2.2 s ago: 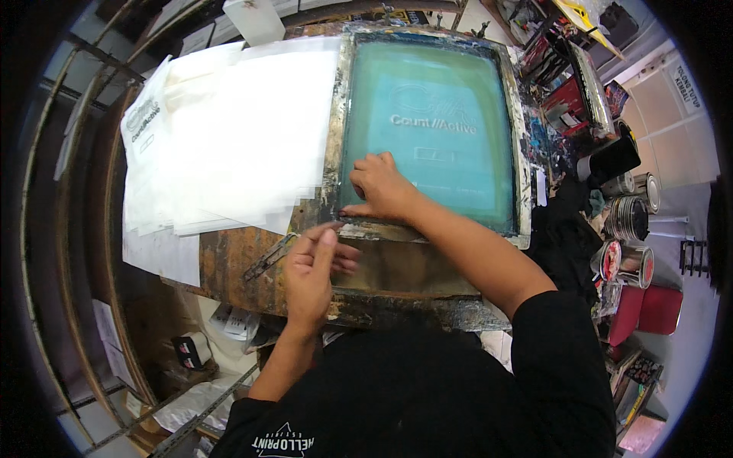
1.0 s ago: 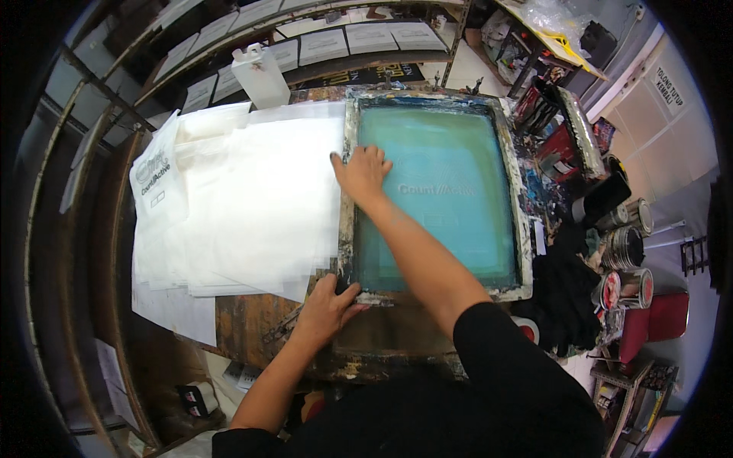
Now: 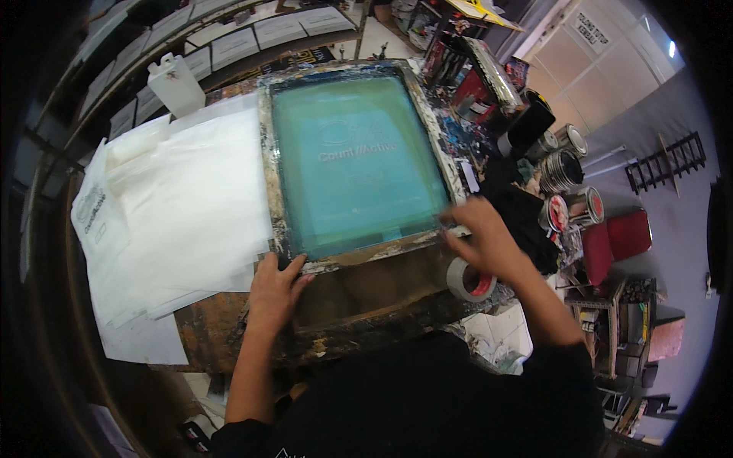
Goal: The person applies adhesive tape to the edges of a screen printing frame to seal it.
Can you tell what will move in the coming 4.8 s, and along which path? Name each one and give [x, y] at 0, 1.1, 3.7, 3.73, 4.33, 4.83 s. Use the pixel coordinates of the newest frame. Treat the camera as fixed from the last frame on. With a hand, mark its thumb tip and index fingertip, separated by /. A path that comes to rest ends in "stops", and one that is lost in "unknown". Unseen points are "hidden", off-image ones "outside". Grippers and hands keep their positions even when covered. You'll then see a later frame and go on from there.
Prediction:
clear tape roll with red core: [471, 278] [425, 291] [566, 380] [552, 371] [471, 274] [471, 274]
strip of clear tape: hidden hidden outside [168, 456] [135, 406] [386, 246]
left hand: [306, 280]/[296, 257] [396, 301]/[400, 292] unknown
right hand: [439, 240]/[433, 215] [420, 328]/[425, 311] [512, 358]/[543, 359] [509, 352]/[539, 353] [488, 381]/[495, 348] [568, 250]/[571, 247]

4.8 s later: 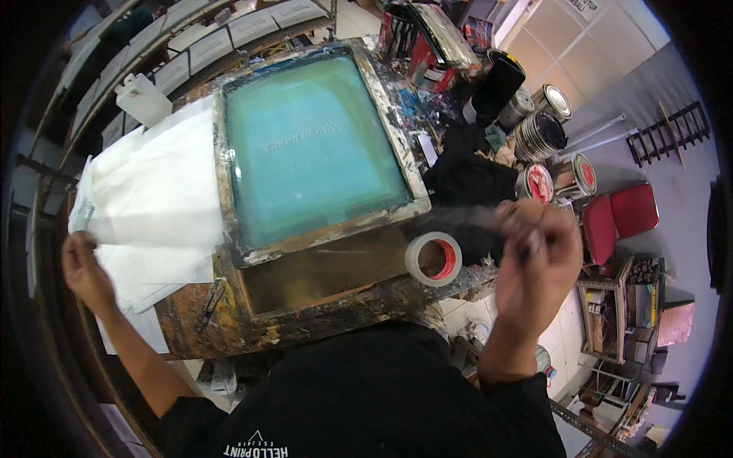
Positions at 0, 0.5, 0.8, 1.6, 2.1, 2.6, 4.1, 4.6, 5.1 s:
strip of clear tape: [292, 229] [404, 224] [381, 218] [336, 115] [367, 97] [376, 104] [375, 121] [379, 119] [379, 115]
left hand: [79, 239]/[82, 233] [240, 275]/[231, 267] [222, 260]/[217, 262] [252, 268]/[251, 253] [354, 254]/[364, 237] [398, 231]/[401, 216] [398, 207]/[397, 194] [402, 204]/[400, 192] [407, 204]/[402, 198]
right hand: [521, 232]/[528, 227] [614, 163]/[619, 160] [607, 144]/[609, 142] outside outside [355, 49]/[352, 43] [344, 58]/[336, 48] [348, 54]/[341, 45] [333, 59]/[332, 56]

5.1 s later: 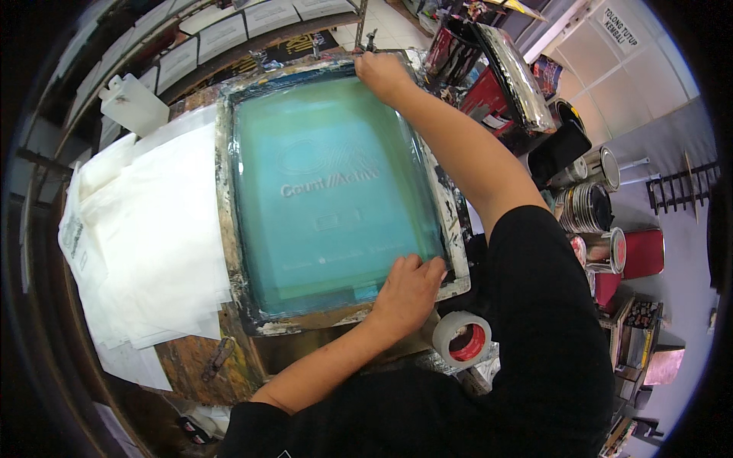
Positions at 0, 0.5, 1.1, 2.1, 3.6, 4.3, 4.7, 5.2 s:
strip of clear tape: [420, 160] [418, 159] [411, 154] [417, 169] [404, 183] [418, 220] [417, 218] [416, 178]
left hand: [443, 278]/[439, 270] [442, 283]/[441, 269] [443, 282]/[441, 265] [440, 276]/[434, 272] [447, 296]/[444, 269] [445, 285]/[437, 252] [443, 293]/[445, 268] [445, 295]/[440, 278]
right hand: [366, 72]/[366, 69] [396, 63]/[399, 49] [385, 70]/[399, 53] [399, 84]/[389, 57] [446, 266]/[425, 243] [457, 291]/[449, 269] [456, 249]/[465, 220] [436, 214]/[454, 183]

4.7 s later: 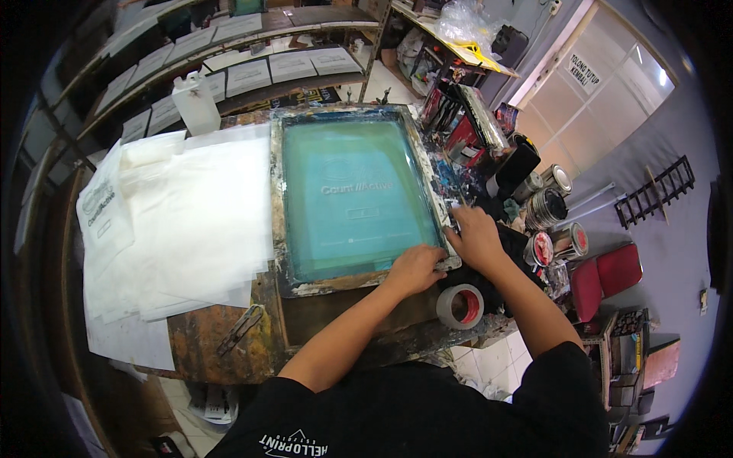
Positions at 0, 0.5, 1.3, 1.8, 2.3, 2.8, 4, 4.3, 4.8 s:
clear tape roll with red core: [460, 307] [460, 307] [460, 307] [460, 307] [460, 307] [460, 307] [389, 330] [399, 339] [470, 252]
strip of clear tape: hidden hidden hidden hidden hidden hidden hidden [362, 331] [372, 270]
left hand: [442, 275]/[442, 257] [444, 277]/[439, 264] [446, 278]/[445, 262] [446, 281]/[446, 266] [445, 282]/[447, 270] [435, 285]/[450, 266] [359, 349]/[358, 338] [354, 333]/[351, 328] [280, 269]/[276, 274]
right hand: [450, 238]/[454, 217] [432, 222]/[445, 200] [400, 131]/[415, 120] [399, 121]/[406, 110] [397, 114]/[403, 108] [420, 138]/[419, 122] [407, 365]/[396, 349] [414, 363]/[414, 338] [462, 258]/[474, 246]

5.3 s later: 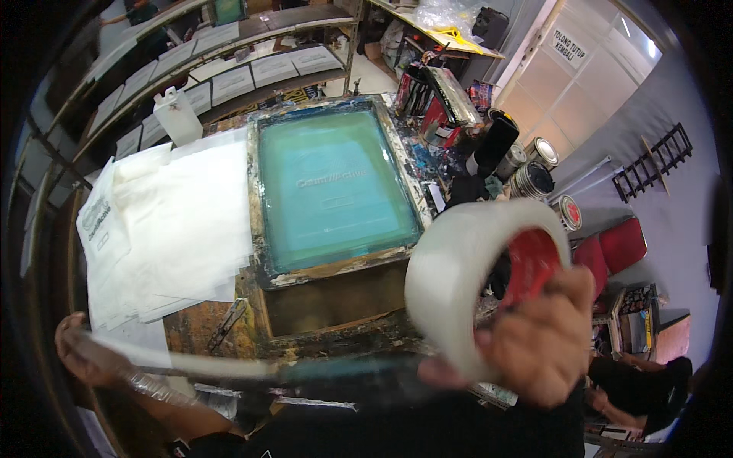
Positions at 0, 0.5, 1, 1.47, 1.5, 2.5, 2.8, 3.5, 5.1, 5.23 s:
clear tape roll with red core: [487, 286] [527, 380] [532, 387] [433, 295] [426, 294] [418, 288] stops
strip of clear tape: [258, 370] [230, 454] outside [184, 452] [183, 452] [293, 114] [297, 110] [295, 113] [293, 117] [288, 117]
left hand: [67, 331]/[72, 317] [61, 375]/[56, 350] [59, 387]/[58, 366] [62, 367]/[64, 354] [62, 365]/[64, 351] [216, 143]/[217, 146] [244, 130]/[240, 130] [244, 132]/[235, 128] [257, 139]/[249, 134] [259, 138]/[242, 125]
right hand: [453, 332]/[478, 339] outside/[487, 448] outside [414, 330]/[432, 323] [409, 328]/[424, 318] [365, 108]/[370, 107] [348, 108]/[354, 105] [346, 112]/[355, 103] [337, 118]/[340, 113] [331, 122]/[342, 116]

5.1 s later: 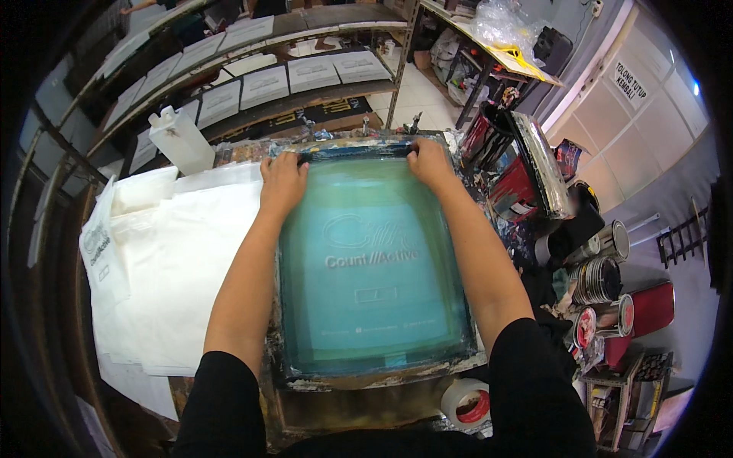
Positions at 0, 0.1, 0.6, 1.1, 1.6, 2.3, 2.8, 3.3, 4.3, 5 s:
left hand: [305, 168]/[295, 158] [307, 167]/[286, 148] [330, 184]/[327, 152] [323, 172]/[296, 144] [321, 169]/[295, 143] [354, 188]/[339, 145] [386, 170]/[370, 140] [384, 169]/[369, 139] [367, 169]/[349, 136] [369, 175]/[342, 137]
right hand: [411, 155]/[415, 148] [402, 159]/[417, 151] [352, 176]/[353, 146] [410, 156]/[433, 135] [406, 153]/[434, 135] [402, 153]/[432, 136] [409, 132]/[433, 133] [409, 127]/[420, 123] [362, 129]/[372, 123] [368, 131]/[366, 123]

